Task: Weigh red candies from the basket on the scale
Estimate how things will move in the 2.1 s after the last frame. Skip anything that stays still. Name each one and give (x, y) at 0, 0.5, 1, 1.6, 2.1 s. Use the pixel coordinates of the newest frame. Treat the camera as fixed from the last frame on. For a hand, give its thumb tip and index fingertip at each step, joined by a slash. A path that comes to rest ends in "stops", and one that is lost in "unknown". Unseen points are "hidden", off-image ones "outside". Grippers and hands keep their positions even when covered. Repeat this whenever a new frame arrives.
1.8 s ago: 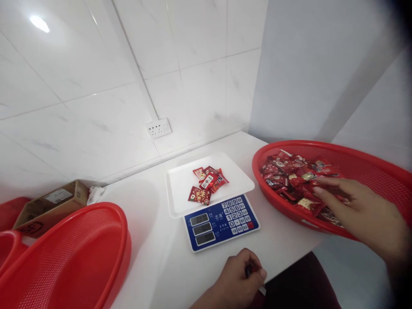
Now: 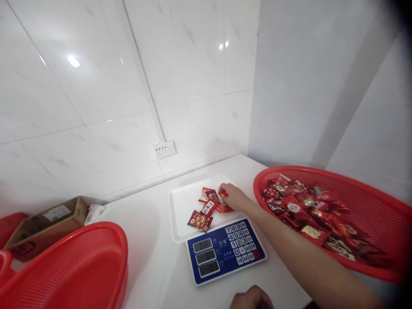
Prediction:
small red candy packet: (223, 193) (212, 195) stops
right hand: (224, 197)/(219, 194) (220, 194)/(211, 193) (279, 197)/(270, 190) outside (263, 302)/outside

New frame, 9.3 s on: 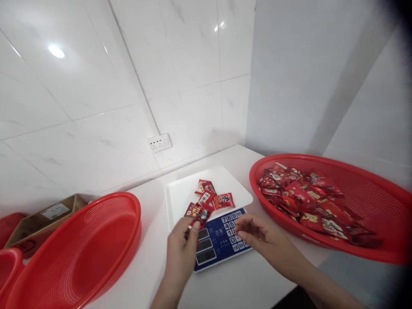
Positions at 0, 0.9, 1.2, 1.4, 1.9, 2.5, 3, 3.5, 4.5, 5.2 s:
red and black candy packet: (202, 216) (191, 193) (193, 196) (180, 209) (173, 230) (184, 230) (189, 234) (187, 235) (189, 231) (175, 238)
orange-red rectangular candy packet: (223, 201) (223, 201) (223, 201) (223, 201) (223, 201) (223, 201) (223, 201) (222, 200) (267, 187) (224, 190)
small red and cream candy packet: (201, 186) (201, 186) (201, 186) (201, 186) (196, 183) (210, 183) (239, 185) (243, 185) (249, 184) (203, 211)
left hand: (197, 221)/(201, 228) (188, 196)/(190, 201) (189, 202)/(191, 207) (177, 215)/(179, 225) (169, 240)/(172, 244) (181, 241)/(183, 243) (187, 243)/(188, 245) (183, 246)/(185, 248) (187, 240)/(189, 242) (173, 249)/(174, 254)
right hand: (237, 231)/(236, 229) (279, 232)/(273, 227) (244, 219)/(236, 215) (219, 198)/(213, 194) (197, 194)/(193, 178) (208, 177)/(209, 172) (241, 174)/(239, 172) (222, 205)/(219, 196) (254, 190)/(254, 192) (200, 214)/(205, 211)

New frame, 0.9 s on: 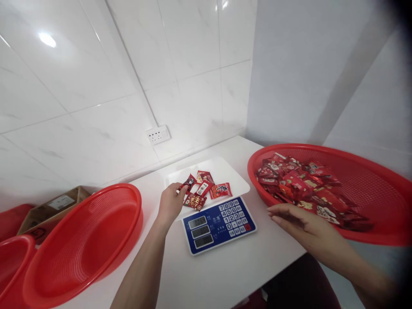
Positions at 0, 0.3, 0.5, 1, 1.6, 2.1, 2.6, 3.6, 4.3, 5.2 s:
red and black candy packet: (189, 183) (190, 186) (177, 198) (171, 217) (181, 217) (186, 221) (184, 222) (186, 218) (173, 224) (172, 225)
orange-red rectangular candy packet: (220, 191) (220, 191) (220, 191) (220, 191) (220, 191) (220, 191) (219, 189) (261, 175) (218, 178) (218, 178)
dark red packet with gold characters: (195, 201) (195, 201) (195, 201) (195, 201) (195, 201) (195, 201) (195, 201) (195, 201) (195, 201) (191, 192)
small red and cream candy packet: (201, 177) (201, 177) (201, 177) (194, 174) (206, 173) (235, 174) (239, 174) (245, 173) (200, 199) (200, 184)
left hand: (185, 185)/(188, 190) (186, 191)/(189, 196) (174, 204)/(177, 212) (167, 226)/(170, 230) (179, 226)/(181, 229) (184, 228)/(186, 231) (181, 231)/(183, 233) (184, 226)/(186, 228) (171, 234)/(173, 238) (170, 234)/(172, 241)
right hand: (272, 217)/(267, 213) (239, 206)/(232, 203) (215, 187)/(211, 183) (195, 184)/(192, 169) (205, 167)/(206, 163) (237, 164)/(235, 161) (219, 194)/(217, 186) (250, 179)/(251, 181) (198, 203)/(202, 200) (203, 185)/(196, 185)

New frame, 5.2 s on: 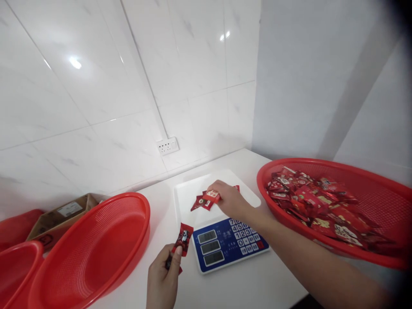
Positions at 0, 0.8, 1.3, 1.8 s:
red and black candy packet: (184, 237) (190, 236) (199, 221) (212, 211)
small red and cream candy packet: (212, 196) (216, 205) (303, 196) (331, 209)
left hand: (182, 246)/(183, 254) (188, 245)/(188, 254) (196, 226)/(198, 236) (215, 247)/(216, 250)
right hand: (214, 196)/(207, 197) (217, 209)/(217, 206) (287, 195)/(292, 196) (317, 210)/(320, 209)

